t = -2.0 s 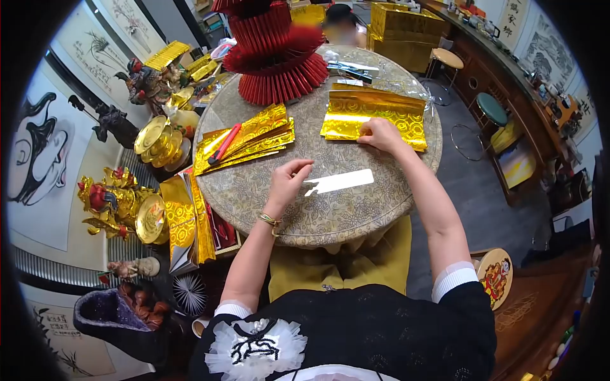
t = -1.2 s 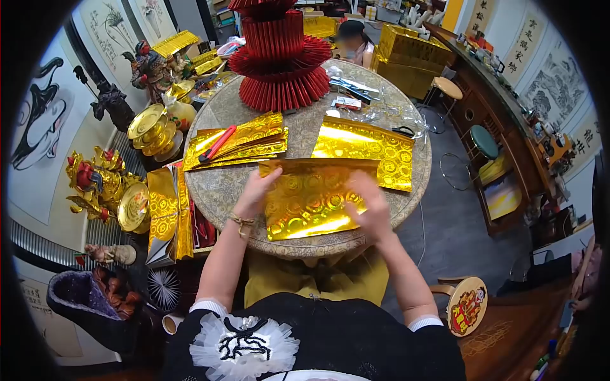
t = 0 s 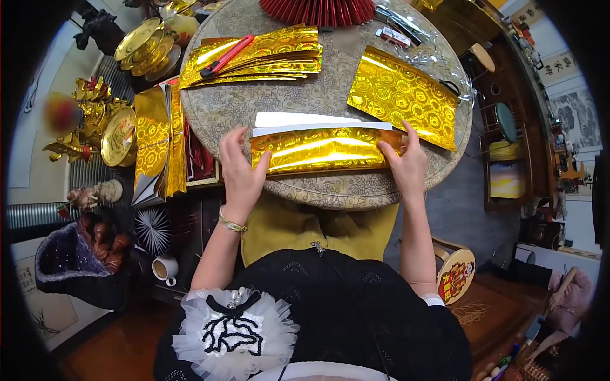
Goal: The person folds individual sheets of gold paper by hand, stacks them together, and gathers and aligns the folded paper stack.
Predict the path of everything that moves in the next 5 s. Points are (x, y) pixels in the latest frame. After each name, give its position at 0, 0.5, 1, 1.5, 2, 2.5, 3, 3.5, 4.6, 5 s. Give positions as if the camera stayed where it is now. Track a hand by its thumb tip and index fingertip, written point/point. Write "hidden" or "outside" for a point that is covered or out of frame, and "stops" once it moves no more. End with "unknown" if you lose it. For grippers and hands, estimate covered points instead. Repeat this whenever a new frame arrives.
gold foil paper sheet: (322, 150) (323, 147) (321, 146) (321, 146) (324, 144) (324, 145) (325, 145) (325, 146) (309, 149) (296, 138)
left hand: (261, 147)/(247, 126) (316, 158)/(318, 138) (318, 158)/(316, 137) (316, 159)/(317, 135) (319, 161)/(317, 127) (322, 163)/(316, 127) (326, 166)/(318, 127) (325, 164)/(316, 127) (282, 174)/(273, 128) (259, 146)/(263, 133)
right hand: (381, 145)/(401, 126) (381, 137)/(403, 118) (389, 136)/(389, 133) (388, 135)/(390, 131) (389, 135)/(390, 130) (389, 134)/(389, 130) (334, 211)/(342, 161) (347, 169)/(357, 141) (319, 173)/(321, 152) (325, 156)/(309, 142)

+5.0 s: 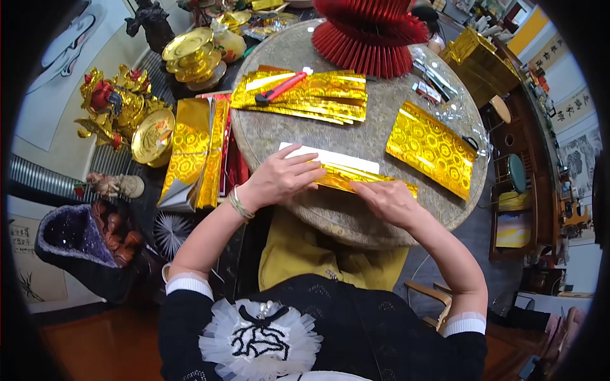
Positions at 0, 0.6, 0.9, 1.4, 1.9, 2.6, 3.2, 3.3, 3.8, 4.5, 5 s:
gold foil paper sheet: (345, 178) (304, 78) hidden hidden hidden hidden hidden hidden hidden hidden hidden
gold foil paper sheet: (432, 150) (432, 150) (432, 150) (437, 153) (405, 179) (374, 192) stops
red utility knife: (282, 88) (268, 67) (258, 54) (285, 86) stops
left hand: (311, 180)/(318, 168) (277, 90)/(269, 87) (253, 72)/(245, 68) (319, 119)/(319, 115) (383, 141)/(385, 139) (326, 212)/(335, 202) (361, 188)/(368, 178) (367, 193)/(373, 181) (368, 195)/(370, 175) (365, 197)/(372, 171) (366, 197)/(369, 170)
right hand: (366, 197)/(355, 184) (299, 108)/(303, 86) unknown

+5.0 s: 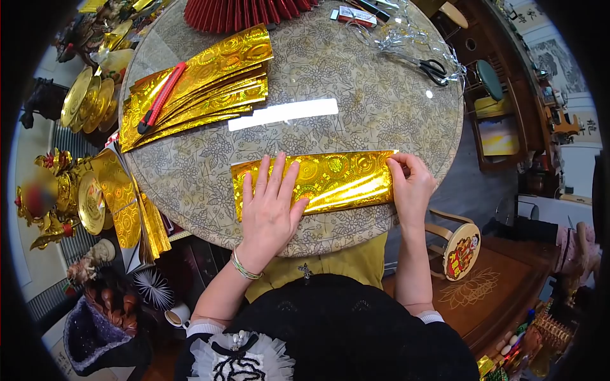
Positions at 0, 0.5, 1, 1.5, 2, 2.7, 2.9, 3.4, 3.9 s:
gold foil paper sheet: (316, 183) (315, 184) (325, 184) (322, 189) (315, 189) (318, 187) (319, 193) (314, 197) (288, 190)
left hand: (302, 201)/(294, 164) (312, 204)/(301, 163) (315, 208)/(304, 164) (315, 209)/(302, 165) (283, 211)/(274, 172) (235, 215)/(244, 176) (321, 218)/(331, 184) (301, 209)/(291, 147) (258, 216)/(258, 195)
right hand: (393, 161)/(396, 159) (395, 164)/(396, 159) (328, 260)/(343, 209) (357, 227)/(381, 192) (304, 213)/(306, 162) (302, 213)/(306, 161) (305, 211)/(307, 162) (328, 217)/(320, 199) (323, 202)/(291, 187)

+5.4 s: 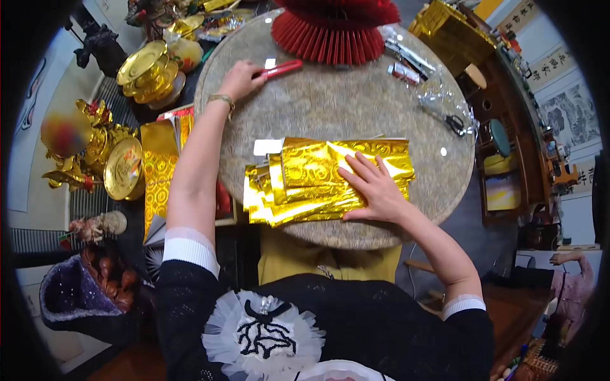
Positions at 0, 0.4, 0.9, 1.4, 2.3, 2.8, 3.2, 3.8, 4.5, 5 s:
stack of folded gold paper: (326, 186) (332, 185) (336, 168) (341, 153) (359, 170) (385, 137) (270, 139) (353, 129) (369, 114) (364, 145)
left hand: (265, 78)/(262, 72) (333, 217)/(345, 170) (329, 199)/(337, 177) (342, 163)/(337, 147) (354, 183)/(363, 170) (363, 164)/(359, 163) (253, 135)/(247, 114) (346, 143)/(356, 115) (387, 168)/(405, 139) (337, 132)/(351, 115)
right hand: (345, 218)/(342, 169) (353, 218)/(346, 173) (363, 200)/(353, 176) (392, 155)/(390, 146) (403, 188)/(400, 182) (526, 281)/(555, 246) unknown

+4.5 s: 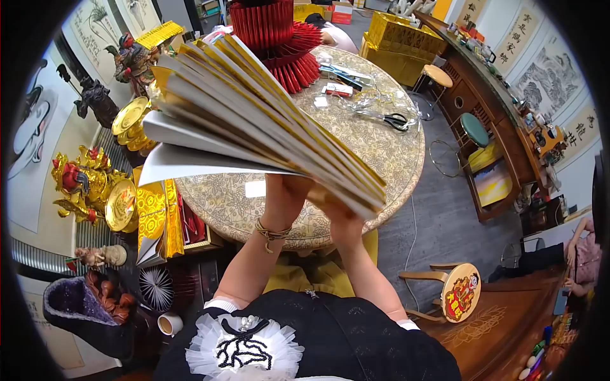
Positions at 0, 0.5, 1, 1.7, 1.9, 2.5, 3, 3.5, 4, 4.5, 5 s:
stack of folded gold paper: (272, 129) (283, 157) (270, 139) (308, 142) (301, 146) (210, 172) (240, 158) (244, 161) (243, 156) (242, 157) (247, 158)
left hand: (262, 159)/(289, 137) (243, 147)/(260, 133) (291, 159)/(285, 138) (289, 156)/(283, 135) (278, 162)/(275, 137) (233, 175)/(234, 173) (244, 162)/(239, 155) (236, 164)/(229, 142) (232, 179)/(225, 147) (224, 175)/(220, 148) (248, 154)/(250, 142)
right hand: (324, 205)/(336, 177) (320, 202)/(332, 183) (279, 170)/(302, 108) (299, 180)/(302, 164) (298, 172)/(298, 159) (217, 180)/(212, 166) (253, 151)/(259, 148) (242, 149)/(245, 129) (258, 170)/(254, 137) (267, 169)/(263, 143) (270, 145)/(274, 146)

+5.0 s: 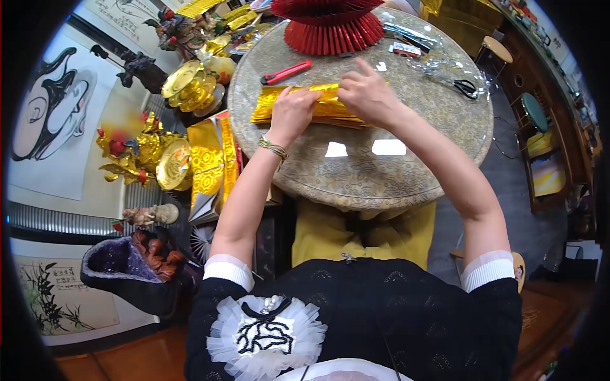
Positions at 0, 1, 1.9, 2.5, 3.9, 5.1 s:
gold foil paper sheet: (324, 97) (423, 154) (416, 145) (418, 145) (417, 146) (423, 144)
left hand: (318, 106)/(319, 95) (409, 175)/(406, 138) (405, 154)/(400, 127) (413, 166)/(405, 134) (415, 175)/(404, 130) (416, 177)/(403, 120)
right hand: (343, 96)/(348, 98) (437, 148)/(436, 148) (423, 131)/(433, 133) (421, 129)/(433, 133) (423, 132)/(434, 133) (427, 181)/(444, 157)

